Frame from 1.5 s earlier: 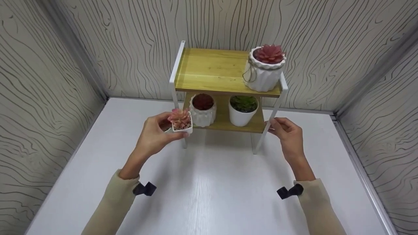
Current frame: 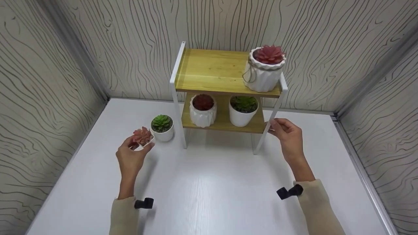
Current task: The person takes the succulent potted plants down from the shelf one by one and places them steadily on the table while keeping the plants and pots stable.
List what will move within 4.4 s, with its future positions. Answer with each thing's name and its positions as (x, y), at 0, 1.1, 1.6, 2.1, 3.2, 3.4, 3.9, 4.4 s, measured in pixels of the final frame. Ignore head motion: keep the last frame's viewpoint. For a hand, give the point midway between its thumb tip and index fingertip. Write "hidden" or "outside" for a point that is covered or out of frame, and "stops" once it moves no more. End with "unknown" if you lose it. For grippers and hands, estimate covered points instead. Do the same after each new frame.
left hand: (150, 145) (152, 149) (153, 149) (154, 149) (146, 151) (146, 145) (162, 126) (173, 126)
right hand: (274, 127) (275, 128) (274, 128) (275, 128) (274, 128) (274, 129) (275, 128) (281, 120)

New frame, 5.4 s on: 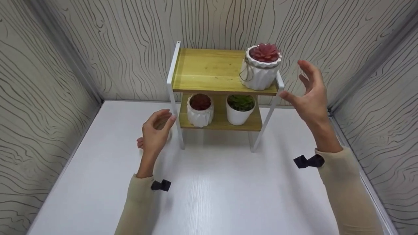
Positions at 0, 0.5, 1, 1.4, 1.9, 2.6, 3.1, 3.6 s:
right hand: (294, 82) (287, 73) (283, 65) (272, 66) (263, 70) (260, 72) (262, 70) (262, 66)

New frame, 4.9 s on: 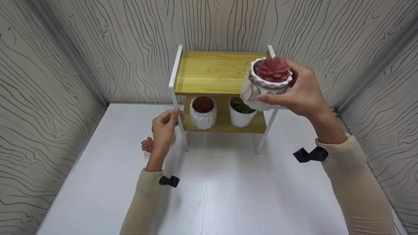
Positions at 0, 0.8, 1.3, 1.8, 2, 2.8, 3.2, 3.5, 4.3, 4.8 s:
red succulent in ribbed white pot with twine: (268, 84) (273, 102) (278, 111) (282, 118) (285, 119) (295, 123) (299, 122) (302, 121) (298, 120) (294, 120)
right hand: (267, 88) (273, 108) (280, 116) (285, 124) (287, 125) (298, 128) (302, 127) (306, 126) (301, 124) (296, 123)

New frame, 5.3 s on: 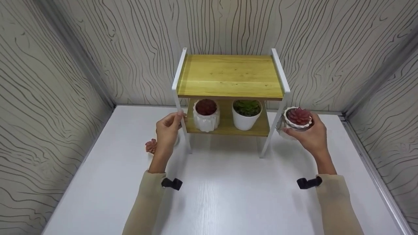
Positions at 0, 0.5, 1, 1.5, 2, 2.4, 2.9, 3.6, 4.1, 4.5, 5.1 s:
red succulent in ribbed white pot with twine: (295, 123) (291, 124) (288, 123) (285, 127) (286, 129) stops
right hand: (298, 126) (295, 127) (292, 126) (289, 130) (290, 132) (290, 133) (290, 134) (293, 132) (296, 130) (298, 126) (298, 124)

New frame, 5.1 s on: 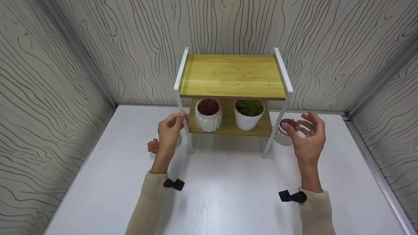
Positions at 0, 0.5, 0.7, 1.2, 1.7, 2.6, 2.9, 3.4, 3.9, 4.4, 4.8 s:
right hand: (301, 124) (296, 129) (293, 130) (270, 133) (257, 134) (255, 125) (254, 121) (253, 119) stops

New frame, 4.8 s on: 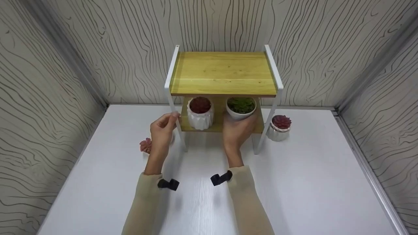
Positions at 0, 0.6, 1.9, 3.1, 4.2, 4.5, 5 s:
green succulent in smooth round white pot: (240, 111) (241, 111) (246, 114) (256, 126) (281, 135) (290, 136) (293, 134)
right hand: (246, 113) (246, 113) (250, 119) (258, 130) (284, 141) (292, 142) (295, 140)

